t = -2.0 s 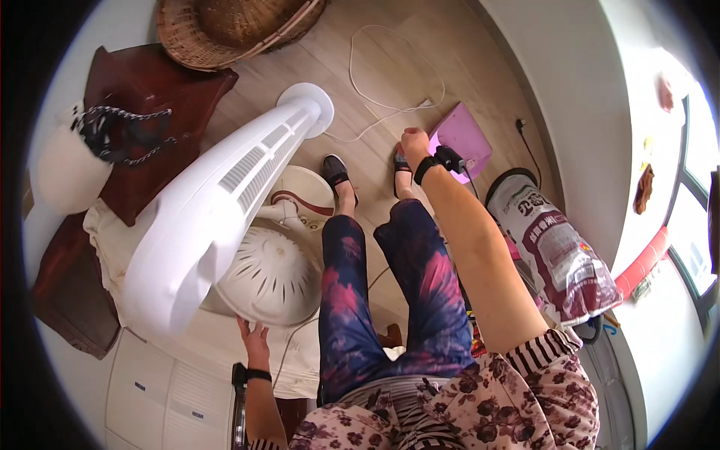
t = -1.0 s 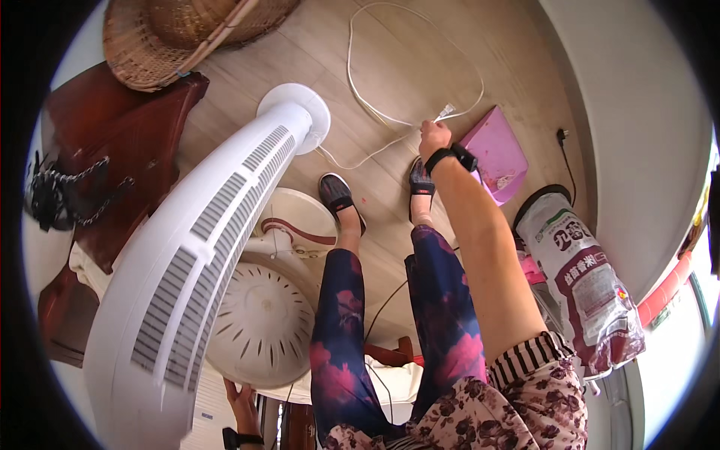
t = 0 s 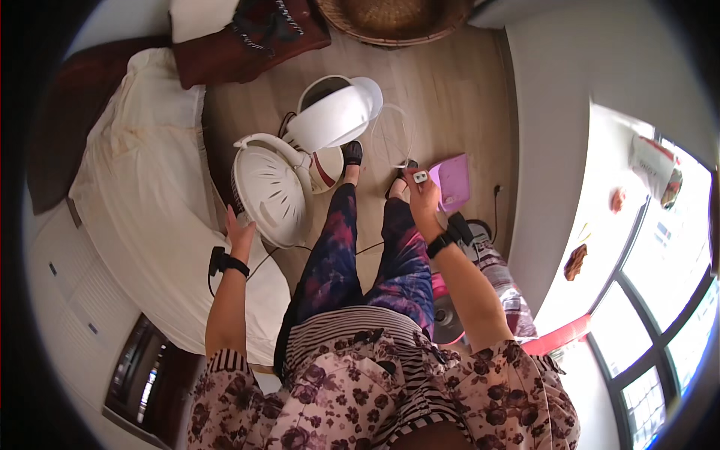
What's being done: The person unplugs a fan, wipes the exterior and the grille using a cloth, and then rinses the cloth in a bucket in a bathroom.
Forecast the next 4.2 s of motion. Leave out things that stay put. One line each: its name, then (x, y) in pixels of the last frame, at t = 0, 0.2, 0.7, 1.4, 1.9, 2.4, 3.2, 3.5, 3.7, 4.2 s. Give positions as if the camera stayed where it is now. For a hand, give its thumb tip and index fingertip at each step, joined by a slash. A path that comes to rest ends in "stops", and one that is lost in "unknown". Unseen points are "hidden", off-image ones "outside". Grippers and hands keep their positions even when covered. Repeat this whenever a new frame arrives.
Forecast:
white tower fan: (338, 115) (338, 115) (338, 115) (338, 115) (338, 115) (338, 115) (446, 143) (433, 149) (426, 156) (471, 153)
white power cord with plug: (416, 174) (427, 204) (404, 289) (426, 266) (396, 278) (452, 163) (463, 133) (452, 118) (462, 155) (432, 170)
left hand: (256, 222)/(231, 204) (244, 208)/(223, 189) (375, 225)/(392, 196) (368, 242)/(382, 226) (343, 212)/(351, 208) (374, 168)/(402, 147) (429, 162)/(440, 114) (428, 175)/(435, 129) (422, 170)/(423, 136) (413, 133)/(422, 123)
right hand: (412, 175)/(413, 173) (413, 196)/(410, 202) (431, 220)/(413, 225) (482, 230)/(459, 235) (458, 236)/(432, 241) (472, 128)/(447, 128) (461, 123)/(444, 134) (445, 130)/(445, 142) (430, 149)/(446, 149) (494, 153)/(500, 139)

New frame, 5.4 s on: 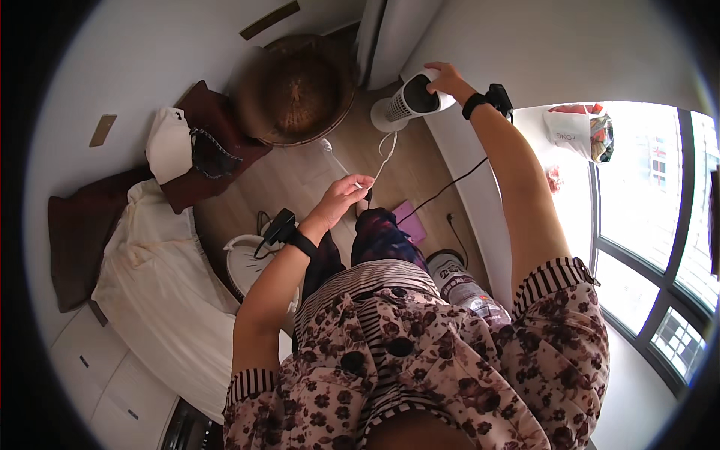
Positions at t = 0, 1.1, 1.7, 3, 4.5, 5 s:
white tower fan: (414, 99) (205, 166) stops
white power cord with plug: (369, 182) (346, 210) (337, 211) (335, 227) (344, 194) (328, 184)
left hand: (367, 189)/(374, 179) (324, 212)/(331, 210) (324, 247)/(330, 247) (290, 199)/(293, 184) (298, 185)/(298, 177) (306, 188)/(318, 182)
right hand: (430, 86)/(425, 65) (360, 193)/(357, 199) (342, 210)/(339, 213) (375, 297)/(367, 295) (390, 240)/(385, 236) (337, 187)/(332, 186)

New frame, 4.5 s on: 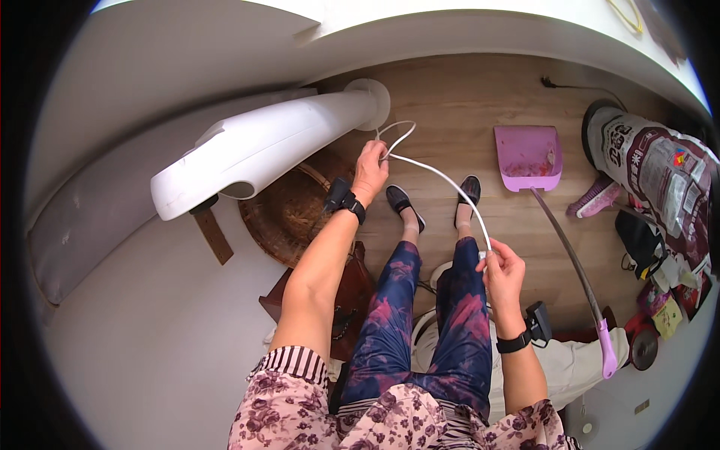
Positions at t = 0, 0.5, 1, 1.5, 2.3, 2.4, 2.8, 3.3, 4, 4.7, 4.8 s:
white power cord with plug: (439, 174) (422, 148) (419, 148) (411, 170) (401, 244) (399, 248) (408, 267) (427, 225) (507, 211) (428, 209) (420, 212)
left hand: (382, 155)/(381, 146) (393, 156)/(408, 149) (406, 153)/(414, 155) (364, 174)/(370, 176) (380, 223)/(383, 221) (378, 224)/(381, 220) (387, 238)/(391, 236) (390, 212)/(395, 215) (503, 221)/(513, 202) (439, 210)/(438, 223) (433, 212)/(433, 225)
right hand: (489, 249)/(485, 238) (434, 151)/(428, 148) (412, 157)/(407, 156) (446, 162)/(445, 157) (406, 237)/(409, 255) (407, 249)/(410, 271) (432, 297)/(436, 305) (471, 239)/(472, 237) (512, 213)/(509, 222) (649, 115)/(666, 97) (646, 113)/(663, 98)

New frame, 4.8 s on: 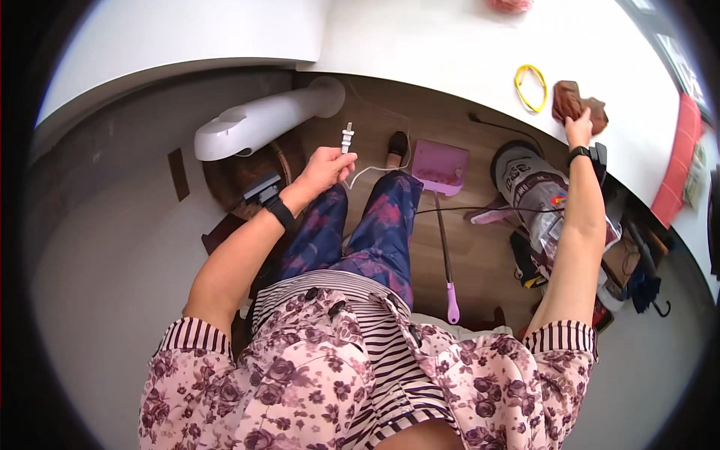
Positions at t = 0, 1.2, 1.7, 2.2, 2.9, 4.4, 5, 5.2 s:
white power cord with plug: (348, 150) (362, 157) (376, 171) (365, 222) (380, 113) (400, 135) (389, 117) (403, 118)
brown cloth: (578, 106) (518, 135) (422, 172) (402, 162) (385, 171) (397, 146) (441, 59) (443, 55)
left hand: (361, 151)/(358, 167) (361, 159)/(359, 174) (375, 176)/(369, 185) (400, 185)/(394, 186) (375, 116)/(381, 127) (395, 138)/(381, 136) (384, 116)/(378, 114) (402, 122)/(396, 120)
right hand: (576, 118)/(595, 109) (483, 123)/(491, 104) (404, 171)/(397, 162) (417, 153)/(405, 149) (394, 183)/(383, 156) (423, 150)/(414, 129) (475, 78)/(475, 45) (460, 62)/(479, 35)

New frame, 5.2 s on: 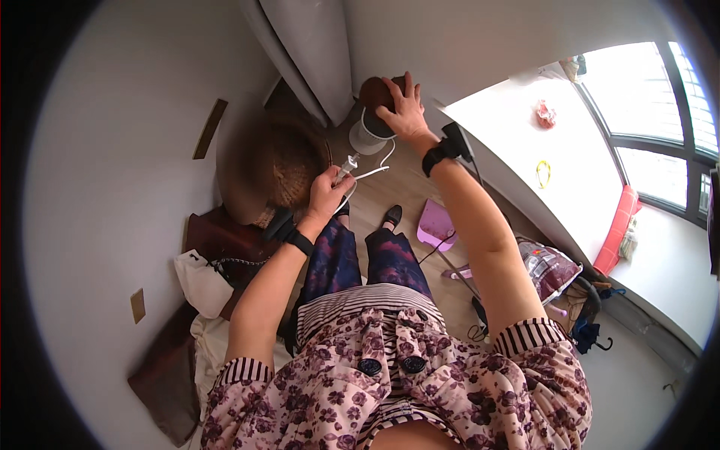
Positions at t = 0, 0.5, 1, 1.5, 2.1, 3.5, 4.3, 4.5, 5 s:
white tower fan: (374, 126) (374, 126) (374, 126) (374, 126) (374, 126) (374, 126) (456, 84) (467, 86) (484, 96)
white power cord with plug: (353, 171) (349, 147) (367, 134) (350, 156) (337, 169) (416, 164) (405, 98) (414, 98) (425, 97)
brown cloth: (382, 93) (418, 90) (413, 132) (401, 83) (396, 107) (418, 149) (426, 118) (439, 117) (429, 111)
left hand: (353, 175)/(348, 175) (354, 141)/(352, 137) (377, 129)/(374, 114) (356, 152)/(355, 141) (342, 164)/(344, 158) (414, 178)/(410, 178) (420, 80)/(432, 49) (432, 83)/(441, 58) (449, 76)/(453, 57)
right hand: (378, 107)/(384, 76) (416, 101)/(433, 78) (439, 119)/(428, 114) (402, 86)/(410, 73) (377, 124)/(378, 115) (430, 156)/(410, 156) (427, 121)/(437, 111) (432, 117)/(448, 111) (402, 107)/(414, 99)

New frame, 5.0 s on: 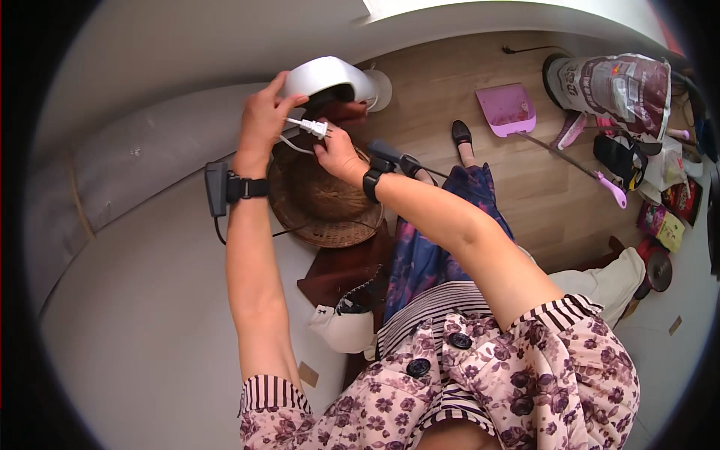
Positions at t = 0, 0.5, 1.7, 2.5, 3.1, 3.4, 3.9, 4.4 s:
white tower fan: (332, 84) (327, 78) (352, 66) (351, 74) (322, 147) (323, 181) (300, 226) (320, 187)
white power cord with plug: (311, 128) (306, 122) (303, 114) (309, 120) (332, 192) (355, 214) (265, 257) (267, 260)
brown cloth: (341, 112) (359, 94) (362, 92) (354, 122) (309, 108) (357, 132) (317, 192) (320, 215)
left hand: (303, 91)/(290, 68) (310, 89)/(291, 70) (304, 80)/(287, 60) (283, 86)/(280, 76) (287, 174)/(272, 163) (305, 238)/(288, 217) (293, 250)/(279, 237) (298, 258)/(280, 243)
right hand: (318, 138)/(318, 121) (353, 135)/(344, 121) (346, 118)/(351, 93) (369, 118)/(369, 98) (309, 132)/(308, 122) (354, 143)/(353, 137) (319, 217)/(314, 205) (335, 236)/(331, 218)

